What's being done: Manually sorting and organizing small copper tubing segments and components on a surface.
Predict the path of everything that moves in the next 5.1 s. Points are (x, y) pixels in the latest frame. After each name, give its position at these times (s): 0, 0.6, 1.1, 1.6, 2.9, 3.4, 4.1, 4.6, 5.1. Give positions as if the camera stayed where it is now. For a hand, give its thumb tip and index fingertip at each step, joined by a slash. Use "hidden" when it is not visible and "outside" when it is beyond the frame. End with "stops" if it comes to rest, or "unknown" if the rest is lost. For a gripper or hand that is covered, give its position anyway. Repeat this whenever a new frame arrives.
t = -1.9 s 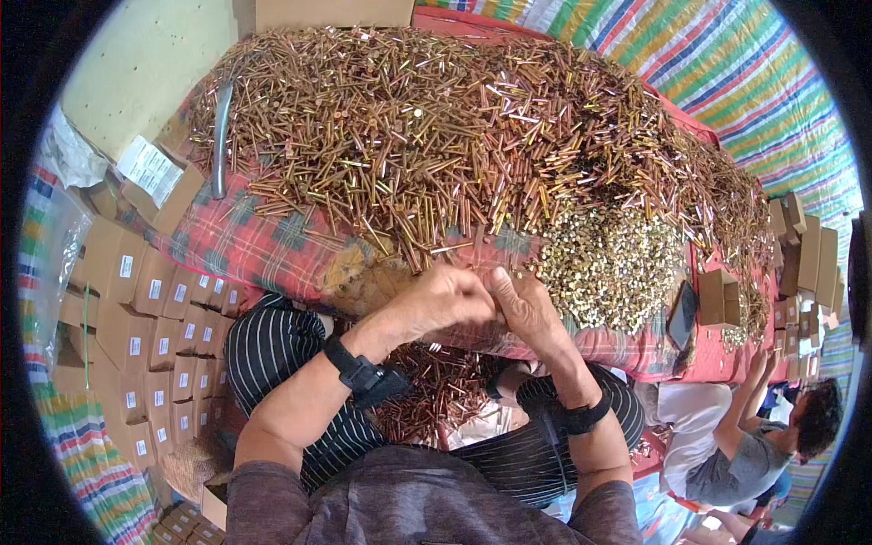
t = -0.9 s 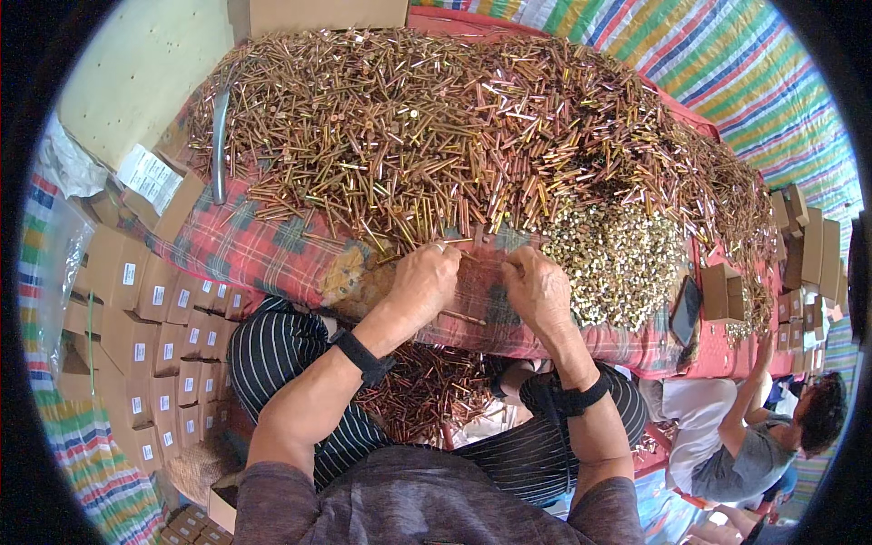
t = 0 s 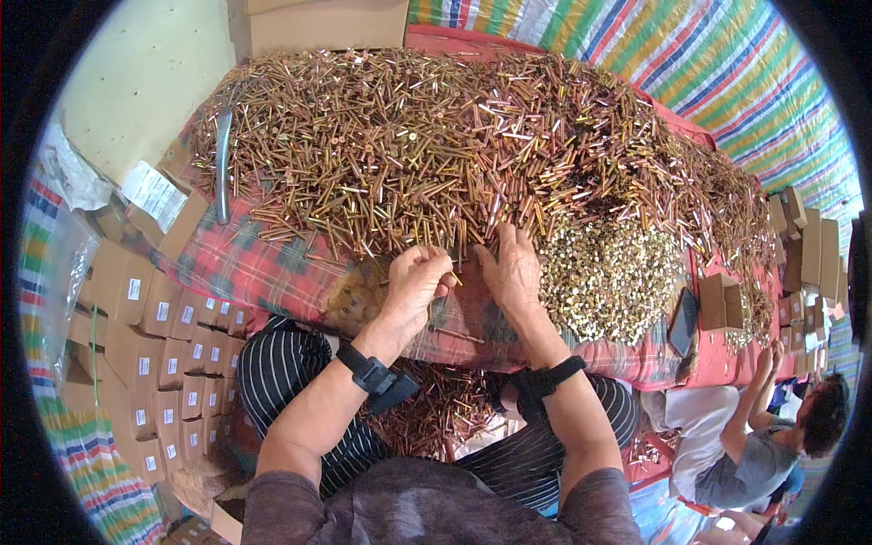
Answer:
thin copper-colored screw: (454, 278) (464, 266) (461, 275) (483, 286) (482, 290) (477, 290) hidden hidden hidden
short copper tube: hidden (488, 269) (484, 277) (474, 287) hidden hidden hidden hidden hidden
short copper tube: hidden hidden hidden hidden hidden hidden hidden (503, 264) (487, 286)
left hand: (450, 262)/(447, 259) (461, 267)/(465, 264) (467, 276)/(469, 273) (481, 295)/(484, 292) (477, 291)/(476, 292) (472, 292)/(474, 292) (448, 290)/(443, 288) (459, 275)/(462, 280) (473, 287)/(473, 284)
right hand: (484, 249)/(501, 238) (511, 288)/(499, 266) (514, 293)/(502, 273) (496, 291)/(494, 273) (492, 294)/(495, 293) (486, 290)/(496, 295) (502, 252)/(512, 246) (522, 280)/(520, 268) (516, 301)/(508, 283)

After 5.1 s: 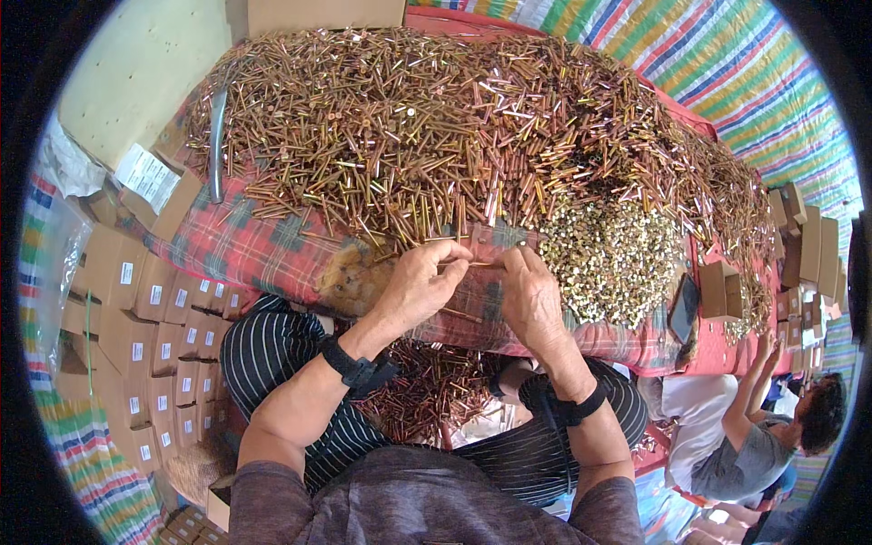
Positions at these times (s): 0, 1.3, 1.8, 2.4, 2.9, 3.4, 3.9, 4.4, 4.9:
short copper tube: (485, 264) (465, 267) hidden hidden hidden hidden hidden hidden hidden
thin copper-colored screw: hidden hidden hidden hidden (439, 253) (447, 270) (468, 257) (479, 252) (486, 242)
left hand: (471, 265)/(470, 262) (466, 267)/(465, 268) (470, 273)/(469, 272) (432, 276)/(418, 263) (439, 261)/(429, 260) (441, 250)/(436, 238) (452, 248)/(445, 245) (466, 241)/(459, 238) (472, 232)/(469, 229)
right hand: (514, 281)/(506, 262) (480, 272)/(478, 266) (481, 269)/(486, 276) (508, 245)/(521, 256) (483, 260)/(495, 259) (464, 246)/(471, 246) (509, 245)/(513, 236) (494, 502)/(492, 495) (566, 471)/(563, 463)

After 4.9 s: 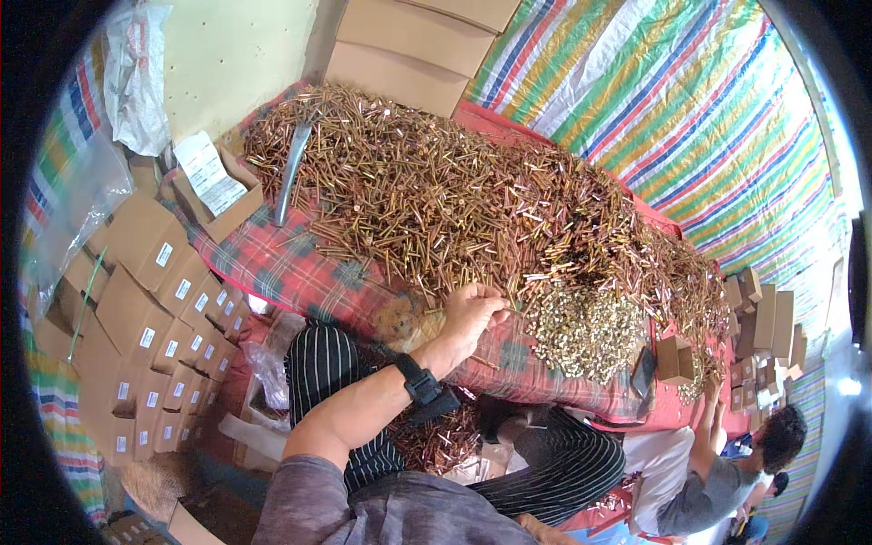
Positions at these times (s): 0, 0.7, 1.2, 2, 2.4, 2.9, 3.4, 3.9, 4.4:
thin copper-colored screw: (512, 309) (499, 323) (489, 299) (497, 319) (504, 323) (513, 329) (512, 333) (502, 339) (503, 330)
short copper tube: hidden hidden hidden hidden (526, 322) (527, 330) (524, 334) (498, 340) (498, 329)
left hand: (503, 301)/(501, 298) (489, 313)/(488, 310) (493, 305)/(489, 294) (494, 320)/(498, 323) (498, 325)/(502, 326) (506, 330)/(510, 328) (503, 331)/(509, 331) (496, 337)/(497, 339) (499, 329)/(498, 329)
right hand: (557, 492)/(552, 488) (477, 529)/(478, 520) (523, 407)/(527, 408) (521, 319)/(525, 302) (521, 328)/(533, 308) (529, 329)/(530, 319) (529, 335)/(527, 326) (512, 341)/(511, 339) (528, 333)/(531, 332)

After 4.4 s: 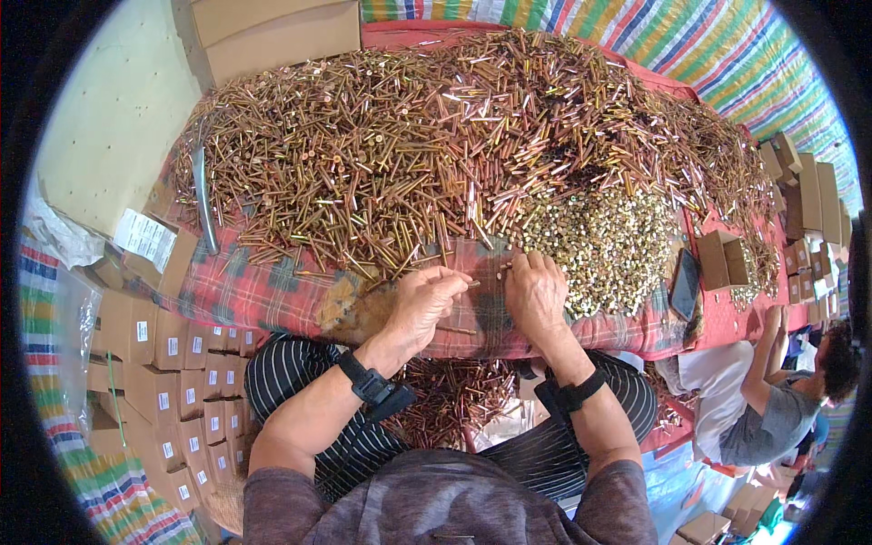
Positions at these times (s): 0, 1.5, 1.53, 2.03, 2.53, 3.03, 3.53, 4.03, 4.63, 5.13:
left hand: (466, 283)/(467, 281) (456, 267)/(482, 269) (457, 267)/(483, 270) (472, 276)/(481, 273) (471, 273)/(475, 273) (462, 267)/(466, 266) (424, 247)/(430, 246) (425, 250)/(429, 249) (432, 253)/(436, 254) (431, 254)/(435, 253)
right hand: (517, 270)/(521, 268) (457, 299)/(458, 296) (457, 300)/(457, 296) (496, 279)/(486, 276) (512, 266)/(496, 262) (512, 267)/(502, 261) (472, 256)/(466, 244) (464, 248)/(464, 246) stops

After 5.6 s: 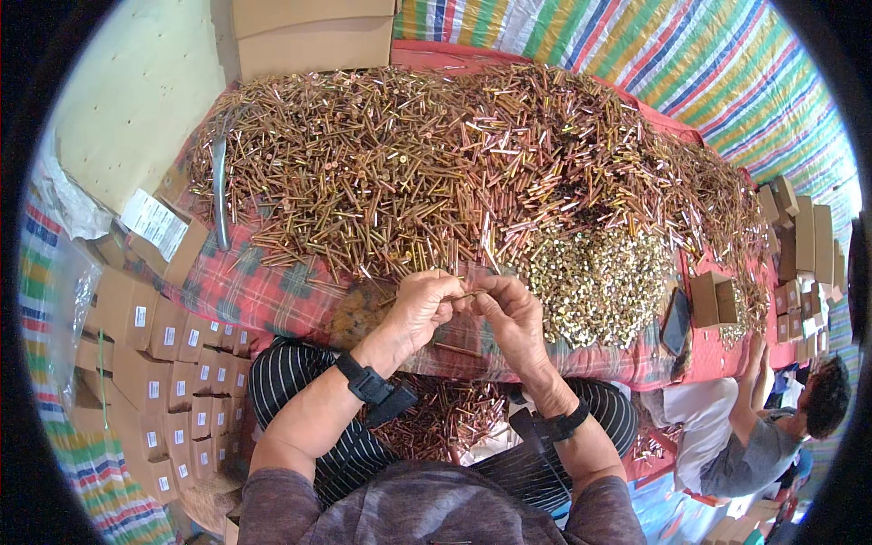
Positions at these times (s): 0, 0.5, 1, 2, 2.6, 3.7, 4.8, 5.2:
short copper tube: hidden hidden hidden (490, 290) (483, 291) (467, 300) hidden hidden
left hand: (460, 288)/(459, 288) (465, 302)/(464, 304) (467, 311)/(468, 311) (468, 292)/(471, 294) (462, 280)/(467, 284) (469, 297)/(469, 298) (469, 304)/(466, 307) (471, 308)/(469, 309)
right hand: (478, 296)/(476, 287) (476, 306)/(477, 310) (479, 301)/(481, 312) (510, 306)/(500, 289) (515, 311)/(505, 293) (517, 296)/(518, 293) (485, 308)/(485, 306) (484, 310)/(486, 314)

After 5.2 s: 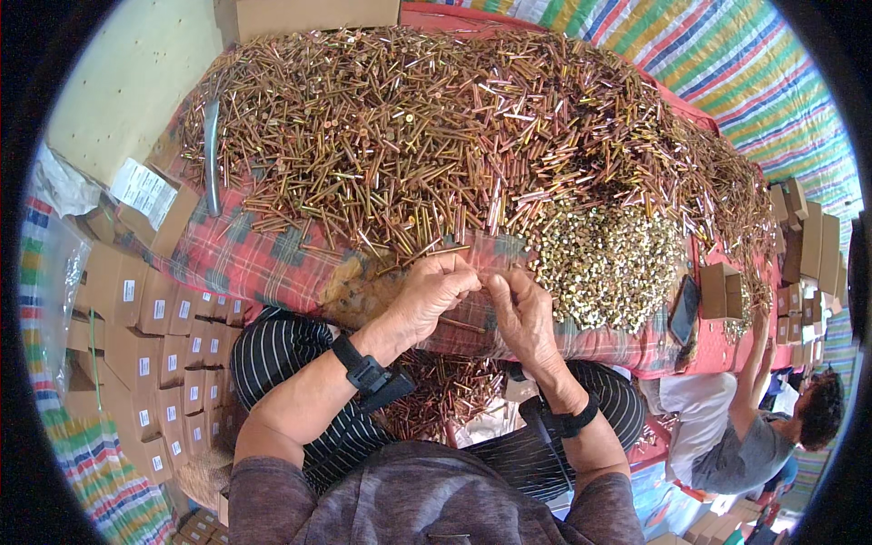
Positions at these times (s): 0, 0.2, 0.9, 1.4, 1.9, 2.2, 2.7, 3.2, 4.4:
handful of copper tubes: hidden hidden hidden hidden (606, 153) (614, 150) (557, 168) (537, 192) (512, 221)
left hand: (478, 282)/(476, 282) (477, 280)/(474, 281) (459, 272)/(457, 262) (453, 274)/(457, 266) (450, 283)/(456, 266) (448, 288)/(454, 273) (448, 289)/(454, 273) (449, 289)/(456, 272) (449, 273)/(455, 263)
right hand: (491, 285)/(493, 289) (493, 279)/(493, 284) (517, 240)/(529, 243) (480, 202)/(496, 165) (574, 172)/(589, 152) (593, 150)/(620, 141) (550, 189)/(551, 157) (566, 136)/(583, 119) (512, 213)/(513, 181)

